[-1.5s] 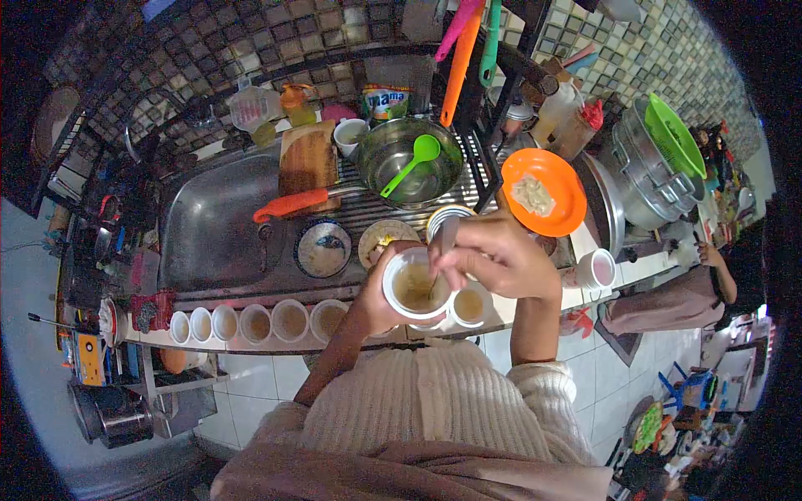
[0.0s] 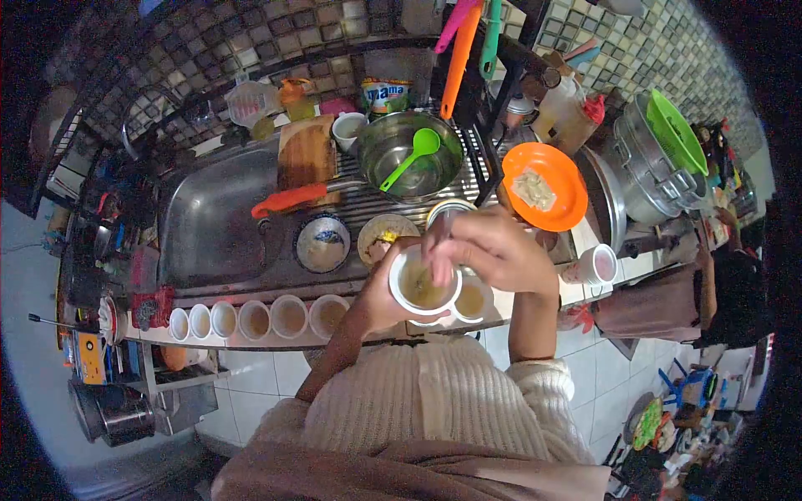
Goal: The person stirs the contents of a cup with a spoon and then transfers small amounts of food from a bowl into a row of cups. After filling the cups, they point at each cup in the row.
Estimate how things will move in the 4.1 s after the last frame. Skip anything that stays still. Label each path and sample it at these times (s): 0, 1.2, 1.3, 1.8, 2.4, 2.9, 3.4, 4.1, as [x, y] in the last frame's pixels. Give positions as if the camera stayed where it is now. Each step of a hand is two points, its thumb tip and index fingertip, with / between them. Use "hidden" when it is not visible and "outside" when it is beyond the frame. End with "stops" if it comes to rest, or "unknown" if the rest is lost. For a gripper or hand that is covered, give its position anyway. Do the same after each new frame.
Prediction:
metal spoon: [436, 266] [426, 267] [441, 266] [447, 263] [451, 276] [453, 255] [444, 264] [443, 276]
right hand: [441, 248]/[439, 255] [436, 265]/[437, 265] [443, 267]/[444, 256] [447, 256]/[448, 243] [454, 282]/[447, 269] [466, 252]/[460, 254] [464, 268]/[455, 267] [448, 280]/[440, 263]

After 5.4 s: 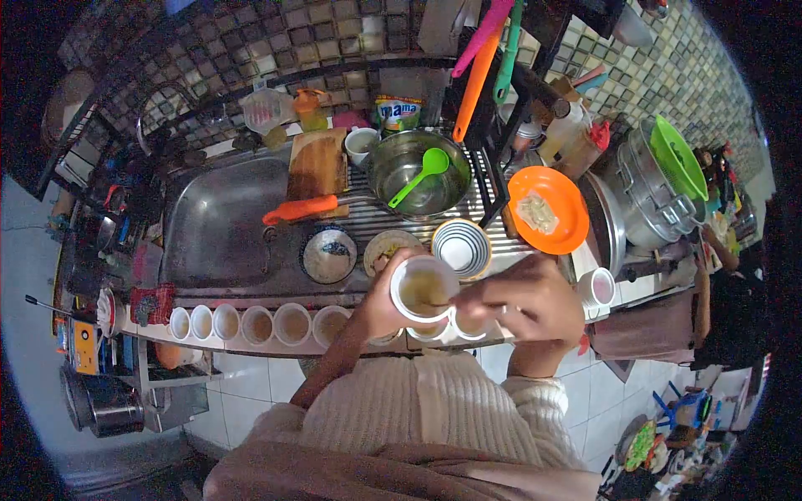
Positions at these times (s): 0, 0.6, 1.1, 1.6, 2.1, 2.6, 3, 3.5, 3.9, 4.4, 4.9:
white plastic cup: [425, 288] [421, 284] [430, 289] [419, 280] [452, 272] [541, 287] [533, 297] stops
metal spoon: [454, 303] [442, 300] [432, 282] [438, 260] [480, 235] [558, 283] [555, 293] stops
left hand: [444, 323]/[430, 259] [445, 313]/[423, 251] [453, 316]/[432, 254] [442, 309]/[419, 247] [470, 309]/[448, 239] [398, 274]/[387, 238] [308, 274]/[293, 242] [240, 276]/[229, 269] [303, 303]/[286, 286] [415, 332]/[409, 288] [314, 297]/[293, 274]
right hand: [479, 312]/[467, 309] [462, 304]/[455, 291] [441, 268]/[441, 263] [454, 235]/[452, 234] [480, 263]/[481, 262] [559, 289]/[557, 290] [549, 301]/[547, 303] [590, 299]/[590, 301] [534, 328]/[540, 331] [516, 289]/[514, 282] [407, 272]/[390, 263]

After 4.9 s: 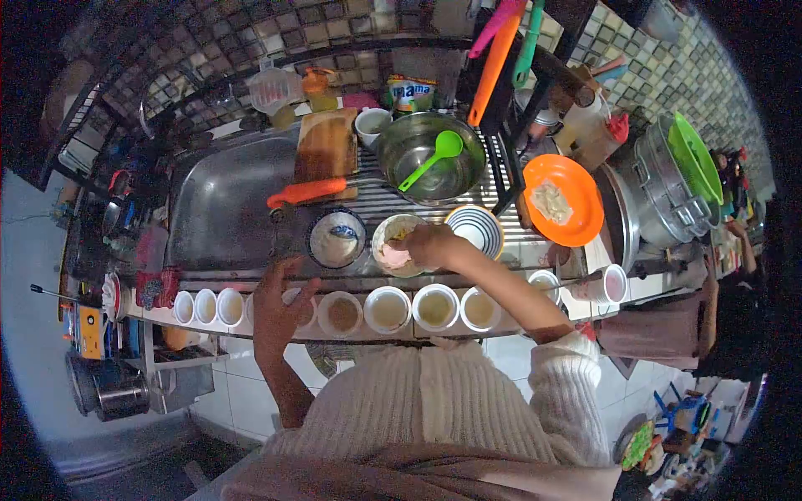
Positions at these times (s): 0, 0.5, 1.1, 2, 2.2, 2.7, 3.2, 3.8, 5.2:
left hand: [319, 284]/[297, 260] [313, 277]/[295, 257] [325, 269]/[310, 247] [329, 270]/[315, 246] [330, 271]/[315, 248] [329, 272]/[315, 249] [331, 273]/[316, 249] [331, 269]/[319, 244] [296, 281]/[284, 258]
right hand: [416, 259]/[399, 248] [413, 250]/[402, 247] [527, 297]/[504, 282] [523, 313]/[503, 294] [524, 312]/[506, 299] [522, 338]/[503, 324] [524, 314]/[505, 291] [527, 333]/[507, 314] [409, 259]/[396, 250]

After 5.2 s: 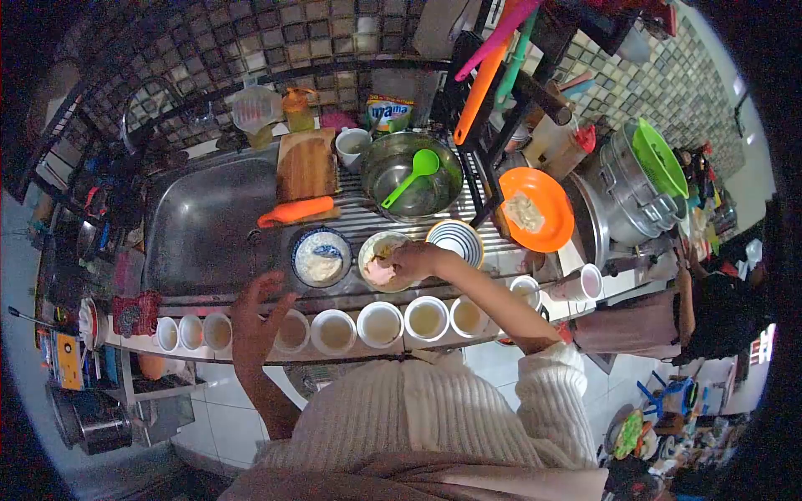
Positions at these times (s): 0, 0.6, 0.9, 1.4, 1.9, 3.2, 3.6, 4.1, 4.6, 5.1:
left hand: [293, 300]/[278, 277] [323, 295]/[311, 273] [342, 297]/[330, 270] [332, 302]/[320, 276] [333, 307]/[321, 280] [246, 363]/[229, 344] [211, 352]/[199, 334] [198, 317]/[192, 296] [185, 300]/[181, 278] [190, 298]/[186, 268]
right hand: [396, 274]/[382, 267] [520, 296]/[499, 284] [511, 307]/[490, 295] [508, 307]/[489, 294] [518, 337]/[504, 324] [399, 268]/[383, 260] [436, 267]/[420, 257] [513, 331]/[509, 310] [500, 339]/[498, 319] [489, 357]/[487, 337]

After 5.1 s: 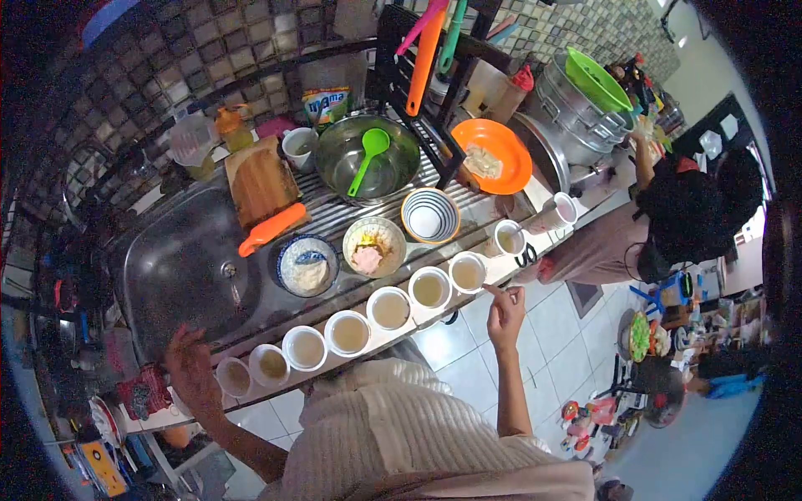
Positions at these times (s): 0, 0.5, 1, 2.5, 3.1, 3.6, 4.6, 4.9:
left hand: [202, 357]/[184, 328] [211, 359]/[193, 338] [208, 355]/[187, 335] [176, 330]/[160, 311] [168, 324]/[153, 308] [155, 373]/[139, 359] [147, 376]/[132, 364] [158, 378]/[141, 364]
right hand: [498, 305]/[491, 287] [501, 302]/[493, 281] [498, 293]/[492, 271] [499, 271]/[481, 249] [508, 276]/[493, 259] [435, 227]/[402, 211] [320, 263]/[304, 265] [334, 269]/[303, 271]

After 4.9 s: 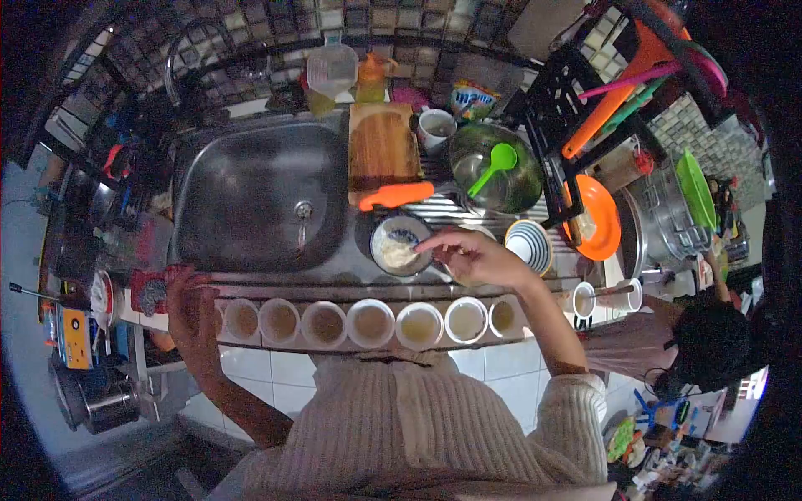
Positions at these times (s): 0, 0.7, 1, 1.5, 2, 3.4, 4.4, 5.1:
left hand: [203, 293]/[188, 271] [221, 378]/[201, 361] [281, 417]/[263, 405] [344, 427]/[322, 418] [348, 434]/[321, 423] [386, 432]/[357, 427] stops
right hand: [450, 264]/[422, 253] [421, 306]/[368, 304] [396, 294]/[349, 307] [393, 292]/[358, 310] [403, 296]/[375, 304] [397, 290]/[378, 301] [370, 296]/[351, 305] [405, 295]/[387, 303]

